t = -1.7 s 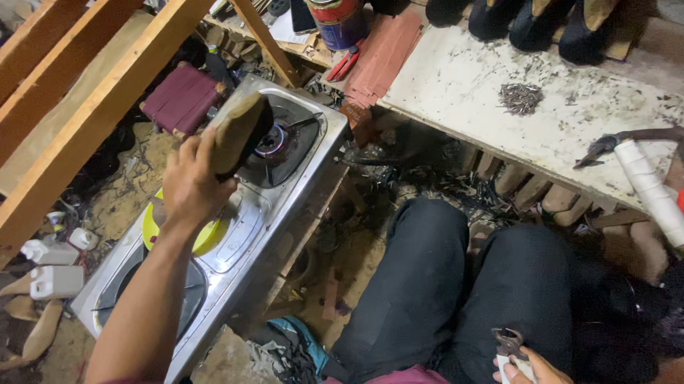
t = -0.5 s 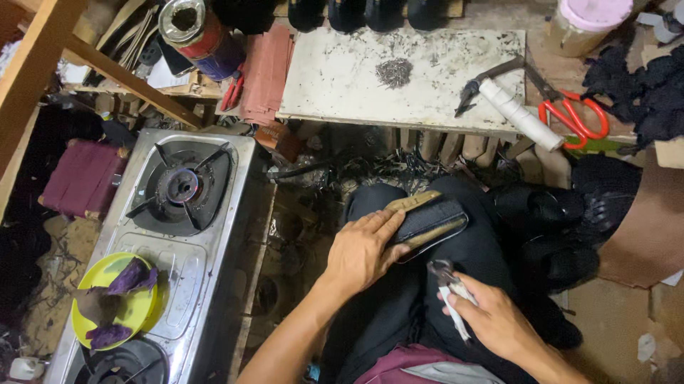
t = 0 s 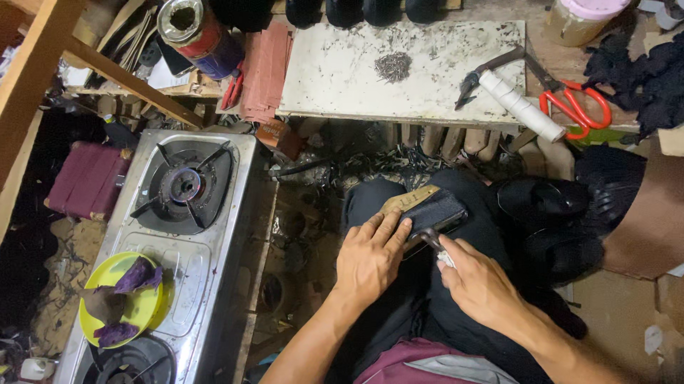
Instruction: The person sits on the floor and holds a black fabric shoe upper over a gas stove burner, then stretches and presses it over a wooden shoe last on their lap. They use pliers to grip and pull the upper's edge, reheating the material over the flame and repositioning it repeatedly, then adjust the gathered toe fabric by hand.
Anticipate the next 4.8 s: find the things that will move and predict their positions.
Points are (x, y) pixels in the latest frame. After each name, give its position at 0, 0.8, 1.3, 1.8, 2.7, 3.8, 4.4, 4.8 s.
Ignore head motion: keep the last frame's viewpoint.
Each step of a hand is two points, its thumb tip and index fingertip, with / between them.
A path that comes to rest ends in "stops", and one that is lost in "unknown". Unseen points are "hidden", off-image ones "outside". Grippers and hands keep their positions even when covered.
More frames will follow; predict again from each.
pliers with white-wrapped handles: (438, 249) (454, 247) (454, 237) (413, 280) (419, 282) (411, 276) (408, 272) (414, 278)
left hand: (401, 249)/(406, 220) (422, 229)/(424, 198) (421, 230)/(421, 194) (374, 258)/(378, 231) (375, 265)/(380, 234) (375, 265)/(380, 235) (390, 258)/(397, 231) (393, 257)/(401, 230)
right hand: (447, 267)/(441, 239) (458, 265)/(455, 243) (456, 251)/(467, 252) (421, 294)/(407, 283) (425, 294)/(410, 287) (420, 290)/(407, 261) (424, 290)/(412, 257) (420, 293)/(413, 264)

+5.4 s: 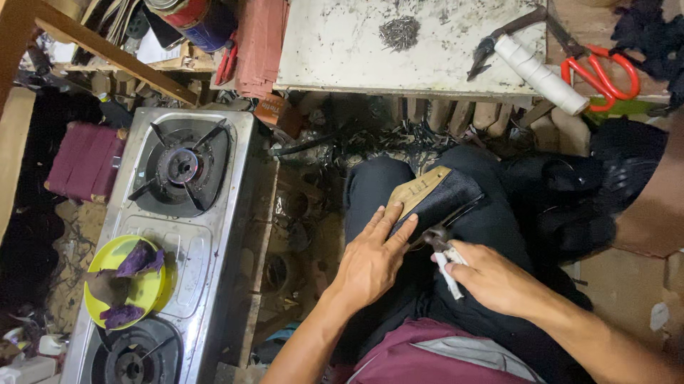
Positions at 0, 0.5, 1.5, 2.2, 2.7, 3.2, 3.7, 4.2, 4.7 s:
black shoe upper on wooden last: (431, 205) (434, 208) (432, 210) (430, 208) (431, 212) (429, 212) (449, 197) (427, 194) (427, 191)
pliers with white-wrapped handles: (444, 254) (434, 277) (436, 284) (436, 254) (437, 251) (465, 225) (490, 255) (434, 252) (433, 243)
left hand: (403, 249)/(414, 217) (410, 260)/(419, 226) (410, 262)/(416, 230) (412, 243)/(415, 211) (407, 246)/(413, 205) (406, 247)/(411, 205) (465, 181)/(475, 132) (397, 239)/(397, 204) (397, 243)/(402, 207)
right hand: (451, 264)/(440, 256) (438, 285)/(426, 279) (442, 286)/(423, 281) (449, 268)/(447, 254) (439, 268)/(451, 269) (464, 240)/(479, 241) (477, 266)/(474, 260) (439, 265)/(438, 254) (439, 261)/(438, 224)

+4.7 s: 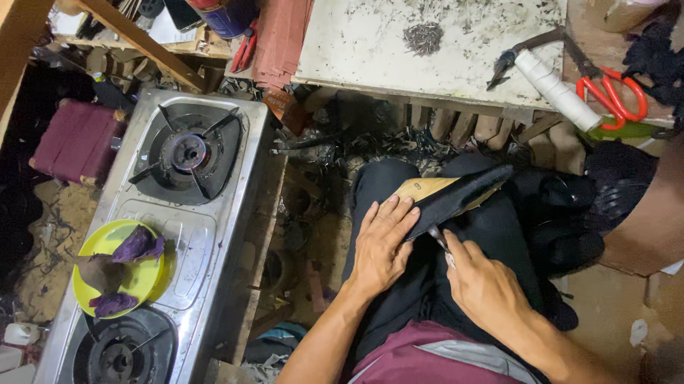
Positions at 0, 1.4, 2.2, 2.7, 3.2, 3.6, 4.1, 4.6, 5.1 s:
black shoe upper on wooden last: (442, 197) (463, 195) (465, 195) (462, 188) (439, 194) (452, 212) (440, 203) (431, 226) (465, 280)
pliers with white-wrapped handles: (445, 249) (461, 245) (519, 232) (471, 217) (440, 254) (436, 265) (430, 243) (464, 251) (500, 288)
left hand: (408, 246)/(418, 211) (440, 222)/(451, 187) (453, 210)/(457, 175) (444, 207)/(449, 168) (390, 232)/(392, 202) (402, 254)/(411, 226) (385, 236)/(390, 210) (372, 234)/(384, 210) (451, 215)/(456, 216)
right hand: (450, 266)/(450, 230) (466, 251)/(451, 245) (510, 239)/(509, 231) (470, 227)/(481, 234) (436, 260)/(428, 264) (438, 282)/(432, 266) (425, 254)/(427, 237) (460, 266)/(462, 260) (499, 299)/(491, 305)

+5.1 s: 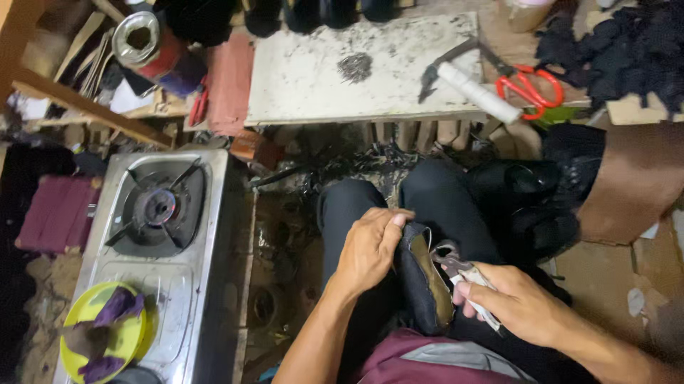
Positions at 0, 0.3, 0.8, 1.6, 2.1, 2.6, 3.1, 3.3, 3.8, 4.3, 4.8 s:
black shoe upper on wooden last: (424, 275) (442, 287) (437, 284) (424, 279) (428, 277) (432, 275) (437, 276) (430, 273) (435, 282) stops
pliers with white-wrapped handles: (465, 277) (479, 278) (467, 265) (442, 262) (453, 258) (455, 242) (463, 240) (453, 243) (462, 250) (463, 252) (458, 258)
left hand: (399, 217)/(408, 217) (421, 227)/(436, 232) (417, 223)/(432, 232) (394, 216)/(411, 226) (428, 260)/(412, 206) (436, 255)/(437, 205) (441, 242)/(435, 202) (431, 238)/(439, 201) (435, 240)/(438, 212) (435, 244)/(440, 212) (432, 250)/(436, 220)
right hand: (464, 288)/(461, 296) (480, 287)/(473, 295) (475, 280)/(480, 274) (445, 277)/(456, 283) (451, 272)/(458, 281) (482, 268)/(460, 222) (486, 269)/(466, 226) (465, 262)/(455, 222) (471, 274)/(462, 234) (478, 280)/(467, 234) (468, 282)/(457, 242)

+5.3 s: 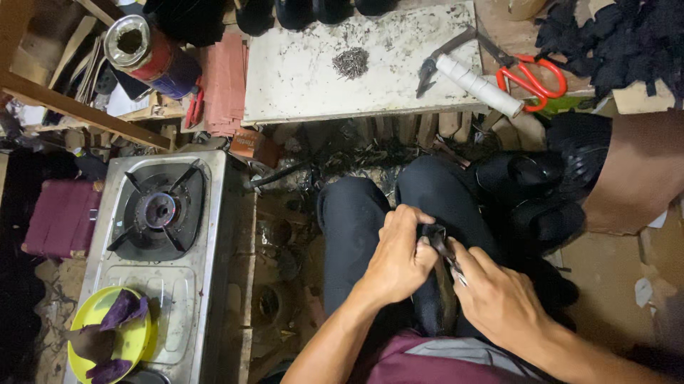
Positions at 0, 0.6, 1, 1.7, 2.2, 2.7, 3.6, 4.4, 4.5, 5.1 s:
black shoe upper on wooden last: (436, 282) (434, 283) (432, 284) (419, 271) (416, 273) (377, 226) (375, 234) (366, 223) (384, 213) (398, 209)
pliers with white-wrapped handles: (451, 261) (453, 263) (440, 260) (462, 266) (428, 257) (426, 258) (388, 270) (456, 323) (471, 321) (444, 296)
left hand: (424, 245)/(427, 221) (423, 251)/(433, 223) (414, 253)/(424, 224) (378, 207)/(402, 213) (375, 208)/(396, 215) (350, 224)/(348, 198) (363, 263)/(354, 235) (301, 241)/(310, 222) (314, 232)/(326, 213) (367, 254)/(348, 212)
right hand: (458, 280)/(453, 242) (460, 281)/(452, 244) (447, 268)/(454, 258) (440, 263)/(443, 254) (435, 264)/(451, 262) (435, 272)/(431, 280) (414, 284)/(391, 243) (477, 326)/(454, 296) (482, 333)/(458, 301) (454, 260)/(438, 232)

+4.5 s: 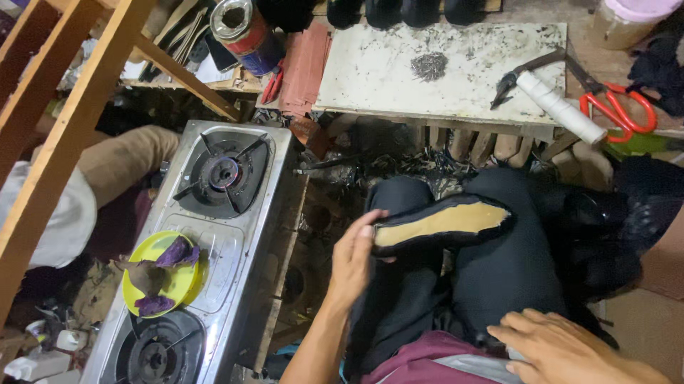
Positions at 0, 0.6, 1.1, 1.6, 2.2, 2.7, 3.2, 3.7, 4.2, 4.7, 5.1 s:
black shoe upper on wooden last: (440, 224) (456, 224) (452, 211) (454, 217) (452, 216) (452, 209) (454, 205) (449, 210) (469, 216) (471, 226) (472, 218)
pliers with white-wrapped handles: (513, 353) (508, 329) stops
hammer with white-wrapped handle: (546, 98) (546, 98) (543, 87) (473, 257) (475, 281) (444, 231) (460, 232) (514, 261) (599, 267) (537, 231) (543, 225)
left hand: (368, 229)/(381, 213) (414, 261)/(403, 217) (411, 247)/(402, 208) (413, 251)/(397, 209) (411, 255)/(392, 209) (417, 242)/(394, 198) (418, 234)/(398, 192) (414, 239)/(394, 197) (431, 222)/(438, 188) (431, 230)/(437, 200) (440, 249)/(440, 194)
right hand: (517, 370)/(495, 331) (504, 288)/(489, 256) (542, 114)/(563, 86) (464, 264)/(462, 237) (462, 297)/(461, 257) (446, 259)/(451, 231) (458, 262)/(460, 243) (486, 275)/(484, 265) (560, 262)/(554, 256) (529, 254)/(539, 240) (528, 253)/(541, 237)

